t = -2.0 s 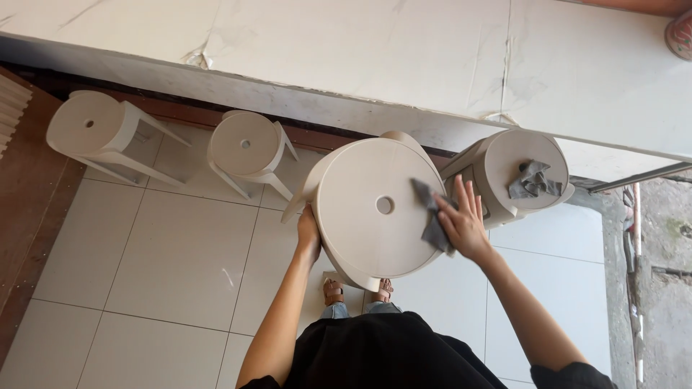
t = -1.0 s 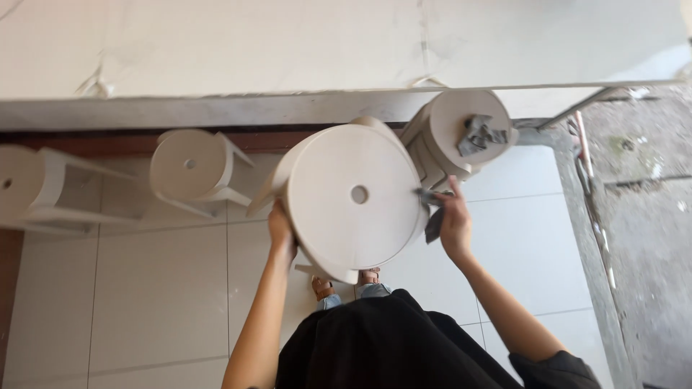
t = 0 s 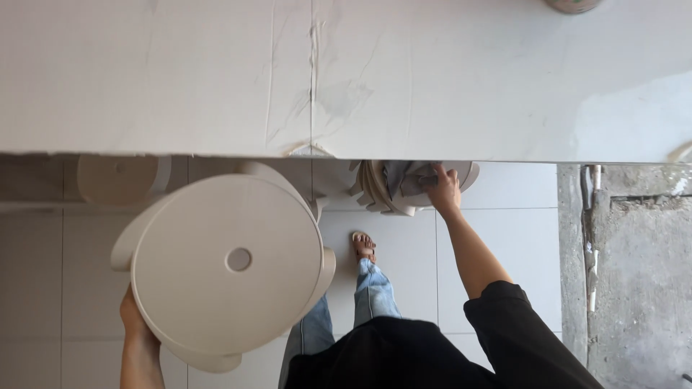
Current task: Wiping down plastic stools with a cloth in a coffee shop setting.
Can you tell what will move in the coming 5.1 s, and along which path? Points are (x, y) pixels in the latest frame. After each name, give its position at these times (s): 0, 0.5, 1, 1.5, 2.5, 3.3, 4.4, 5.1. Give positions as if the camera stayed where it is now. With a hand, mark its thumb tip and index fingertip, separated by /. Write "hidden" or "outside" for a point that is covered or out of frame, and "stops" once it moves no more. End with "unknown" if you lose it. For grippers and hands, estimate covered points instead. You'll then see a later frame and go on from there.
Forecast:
beige plastic stool: (229, 263) (239, 257) (238, 253) (237, 264) (229, 263) (228, 277) (227, 276) (229, 268)
light gray cloth: (422, 178) (329, 233) (241, 320) (185, 366) (233, 262) (244, 221) (167, 263) (167, 317)
left hand: (142, 278)/(153, 272) (142, 263)/(161, 253) (141, 250)/(173, 242) (144, 249)/(177, 244) (145, 255)/(184, 256) (138, 259)/(178, 262) (138, 259)/(177, 256) (139, 260)/(176, 256)
right hand: (425, 189)/(434, 166) (353, 237)/(355, 230) (285, 310)/(267, 297) (240, 344)/(207, 330) (195, 286)/(206, 234) (260, 233)/(248, 221) (152, 223)/(165, 216) (172, 313)/(192, 276)

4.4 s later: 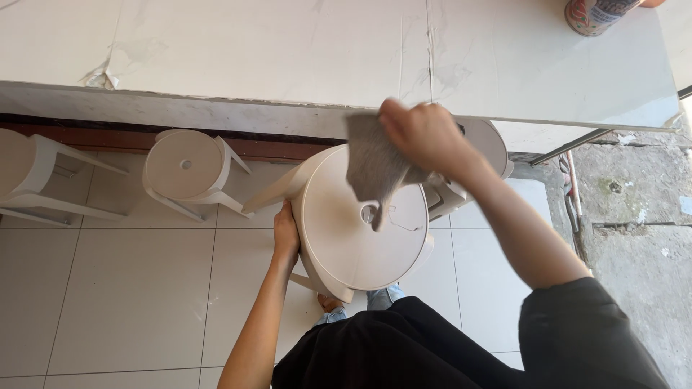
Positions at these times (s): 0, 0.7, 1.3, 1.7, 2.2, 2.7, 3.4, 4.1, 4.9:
beige plastic stool: (353, 221) (352, 217) (350, 214) (363, 217) (371, 240) (361, 219) (360, 207) (361, 196) (362, 197)
dark gray cloth: (458, 145) (458, 145) (458, 145) (458, 145) (458, 145) (458, 145) (458, 145) (458, 145) (445, 166)
light gray cloth: (376, 160) (367, 208) (387, 239) (331, 175) (341, 194) (354, 196) (339, 208) (489, 182) (465, 251)
left hand: (285, 200)/(307, 207) (283, 203)/(303, 209) (281, 203)/(298, 202) (290, 200)/(305, 195) (308, 203)/(328, 211) (283, 196)/(307, 203) (280, 190)/(305, 192) (283, 196)/(304, 192) (295, 213)/(309, 207)
right hand: (385, 119)/(391, 118) (353, 217)/(365, 191) (380, 283)/(368, 252) (302, 203)/(298, 170) (321, 194)/(315, 188) (334, 237)/(324, 209) (320, 260)/(318, 223) (491, 185)/(486, 176) (450, 159)/(452, 156)

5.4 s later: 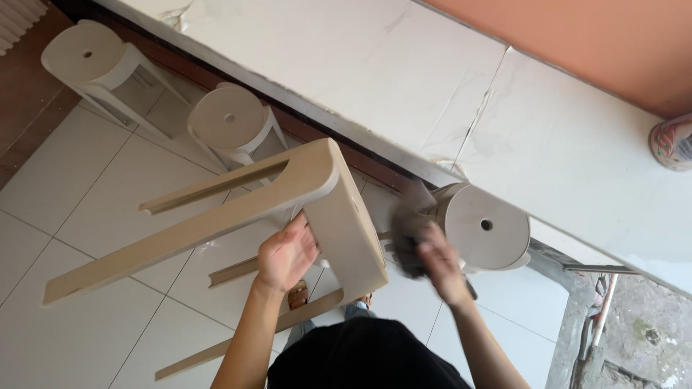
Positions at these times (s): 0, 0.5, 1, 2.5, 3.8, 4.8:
beige plastic stool: (287, 227) (265, 213) (257, 205) (263, 240) (287, 240) (275, 205)
dark gray cloth: (411, 236) (319, 263) (318, 248) (244, 208) (296, 254) (273, 221)
left hand: (292, 231)/(327, 200) (223, 206)/(272, 195) (228, 202)/(266, 181) (268, 249)/(275, 269) (308, 339)/(287, 277) (286, 290)/(275, 254)
right hand: (423, 247)/(412, 230) (323, 290)/(319, 262) (324, 270)/(321, 252) (244, 247)/(227, 223) (305, 236)/(291, 247) (293, 233)/(271, 223)

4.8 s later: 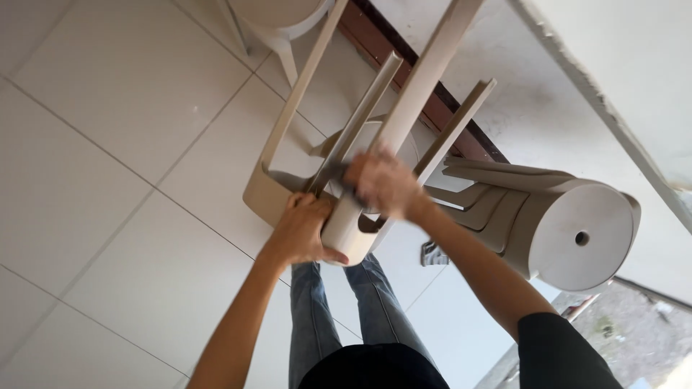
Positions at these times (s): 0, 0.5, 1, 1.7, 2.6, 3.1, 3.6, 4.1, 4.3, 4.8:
beige plastic stool: (351, 151) (336, 155) (340, 155) (353, 157) (356, 163) (364, 161) stops
dark gray cloth: (348, 176) (345, 136) (314, 201) (423, 68) (421, 96) (532, 81) (389, 168) (332, 214) (413, 98) (363, 196)
left hand: (345, 271)/(332, 214) (339, 257)/(325, 209) (336, 259)/(324, 206) (342, 265)/(322, 218) (346, 277)/(328, 229) (352, 272)/(335, 231) (345, 260)/(333, 228) (338, 258)/(326, 226) (339, 251)/(326, 221) (336, 254)/(333, 227)
right hand: (365, 197)/(341, 175) (350, 201)/(355, 180) (317, 235)/(313, 203) (415, 110)/(418, 94) (408, 114)/(448, 88) (527, 55)/(526, 42) (369, 189)/(366, 183) (335, 239)/(329, 204) (418, 119)/(411, 86) (347, 208)/(376, 189)

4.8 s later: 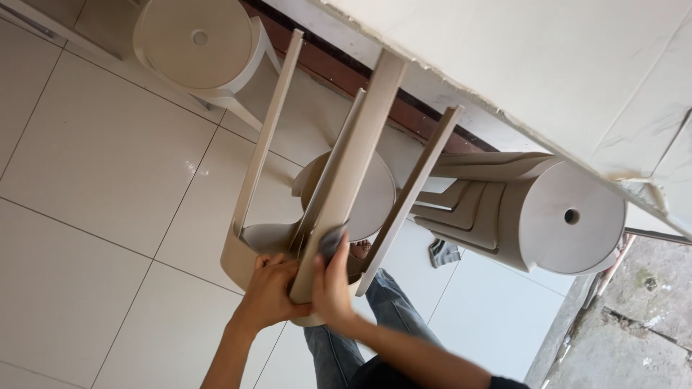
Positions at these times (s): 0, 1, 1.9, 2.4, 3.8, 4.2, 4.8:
beige plastic stool: (322, 205) (331, 228) (347, 226) (350, 225) (368, 231) (372, 221) (367, 227)
dark gray cloth: (332, 242) (428, 220) (373, 118) (443, 108) (475, 224) (360, 145) (329, 169)
left hand: (316, 310)/(309, 281) (347, 298)/(333, 280) (286, 239)/(271, 220) (304, 251)/(291, 233) (318, 222)/(286, 188) (303, 220)/(292, 193) (302, 224)/(288, 200)
right hand: (319, 259)/(344, 230) (379, 243)/(398, 246) (379, 123)/(380, 109) (422, 105)/(421, 116) (445, 221)/(453, 231) (361, 164)/(361, 155) (321, 204)/(338, 172)

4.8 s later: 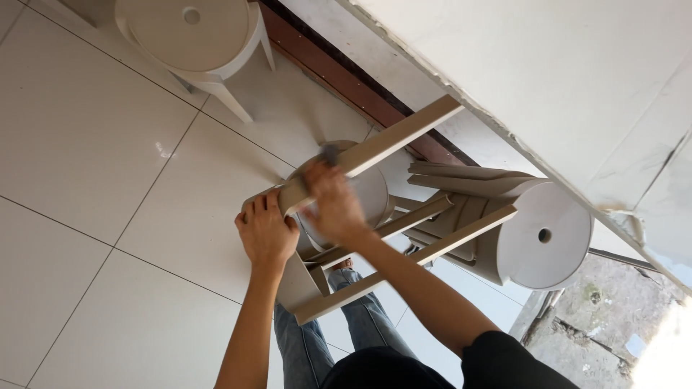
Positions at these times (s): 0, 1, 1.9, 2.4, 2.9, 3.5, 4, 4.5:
beige plastic stool: (357, 229) (347, 226) (353, 256) (361, 238) (350, 230) (355, 230) stops
dark gray cloth: (322, 166) (430, 120) (451, 271) (420, 191) (456, 124) (445, 131) (455, 122) (453, 119)
left hand: (290, 221)/(278, 194) (291, 228)/(275, 202) (286, 280)/(238, 229) (311, 250)/(294, 223) (314, 263)/(302, 244) (323, 254)/(308, 239) (328, 256)/(308, 241) (330, 258)/(308, 244)
right hand: (311, 201)/(331, 171) (427, 119)/(425, 120) (444, 265)/(455, 276) (430, 194)/(419, 198) (439, 149)/(438, 142) (422, 165)/(419, 159) (438, 147)/(435, 138) (446, 146)/(442, 133)

